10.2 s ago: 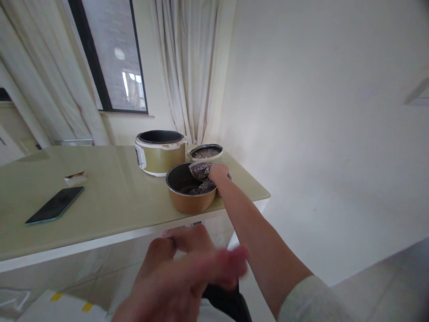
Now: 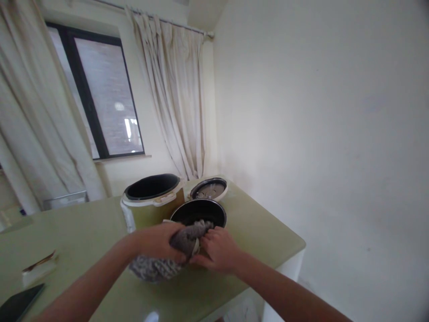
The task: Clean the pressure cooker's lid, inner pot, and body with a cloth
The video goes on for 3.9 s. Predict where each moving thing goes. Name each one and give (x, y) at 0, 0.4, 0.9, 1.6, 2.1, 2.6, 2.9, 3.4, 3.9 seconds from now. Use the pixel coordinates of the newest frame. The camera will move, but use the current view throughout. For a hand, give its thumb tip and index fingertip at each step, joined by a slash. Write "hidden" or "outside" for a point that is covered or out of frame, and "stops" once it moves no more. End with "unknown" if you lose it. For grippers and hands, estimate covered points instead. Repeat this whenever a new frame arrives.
grey patterned cloth: (169, 254) (190, 241) (198, 244) (190, 255) (189, 258) (192, 258) (201, 260) (202, 262) (199, 258)
copper-coloured inner pot: (198, 228) (200, 230) (199, 231) (200, 239) (203, 240) (200, 238) (197, 239) (193, 242) (189, 237)
left hand: (178, 252)/(187, 232) (197, 259)/(197, 235) (214, 253)/(202, 245) (199, 272)/(194, 247) (194, 272)/(191, 252) (194, 265)/(192, 251) (207, 268)/(199, 257) (206, 272)/(200, 253) (207, 268)/(199, 254)
right hand: (190, 260)/(204, 246) (209, 243)/(219, 239) (215, 228)/(219, 241) (213, 230)/(224, 242) (222, 230)/(232, 240) (219, 227)/(230, 237) (215, 240)/(224, 247) (215, 231)/(223, 244) (208, 236)/(219, 245)

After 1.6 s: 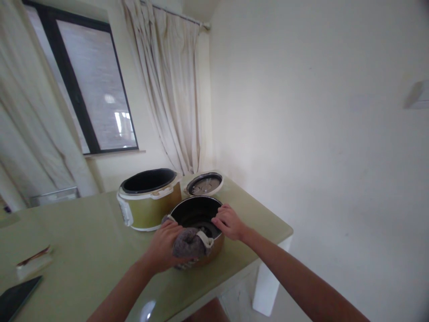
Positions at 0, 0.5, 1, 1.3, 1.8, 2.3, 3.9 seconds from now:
grey patterned cloth: (188, 243) (187, 246) (190, 246) (198, 247) stops
copper-coloured inner pot: (197, 229) (200, 229) (197, 228) (194, 228) (191, 231) (187, 227) (202, 224)
left hand: (196, 259)/(191, 236) (191, 259)/(188, 241) (191, 252)/(189, 240) (204, 255)/(196, 245) (203, 259)/(197, 242) (204, 255)/(196, 243) (192, 251)/(194, 245)
right hand: (210, 220)/(220, 231) (218, 220)/(227, 229) (215, 217)/(225, 226) (211, 229)/(219, 236) (211, 221)/(219, 233) (205, 225)/(215, 234) (214, 225)/(225, 233)

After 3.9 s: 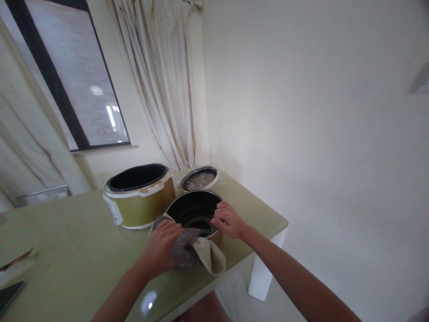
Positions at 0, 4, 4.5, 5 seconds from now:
grey patterned cloth: (189, 247) hidden (129, 258) (130, 232)
copper-coloured inner pot: (195, 222) (235, 201) stops
green and white pressure cooker body: (139, 196) hidden (150, 221) (147, 227)
right hand: (207, 222)/(219, 229) (236, 199)/(233, 199) (178, 204)/(167, 197) (180, 206)/(171, 199)

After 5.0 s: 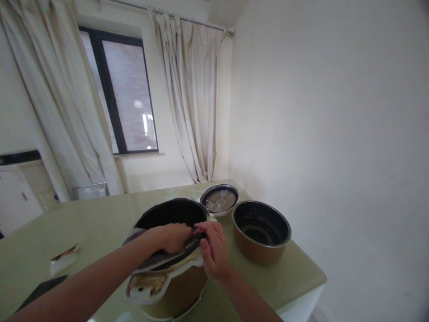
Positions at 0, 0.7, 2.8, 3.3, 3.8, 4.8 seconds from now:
grey patterned cloth: (153, 253) (160, 250) (169, 226) (181, 222) hidden (169, 259)
left hand: (181, 249)/(186, 248) (159, 200)/(159, 208) (159, 201)/(166, 204) (157, 207)/(165, 204) (156, 201)/(166, 205) (160, 202)/(165, 208)
right hand: (202, 240)/(194, 229) (166, 256)/(155, 259) (176, 213)/(178, 217) (191, 219)/(187, 216) unknown

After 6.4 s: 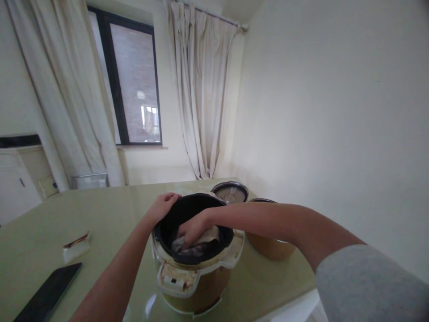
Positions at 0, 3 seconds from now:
grey patterned cloth: (196, 241) (178, 239)
green and white pressure cooker body: (196, 255) (203, 248)
left hand: (183, 194)/(182, 199) (179, 240)/(186, 233)
right hand: (182, 255)/(182, 250) (215, 269)/(212, 254)

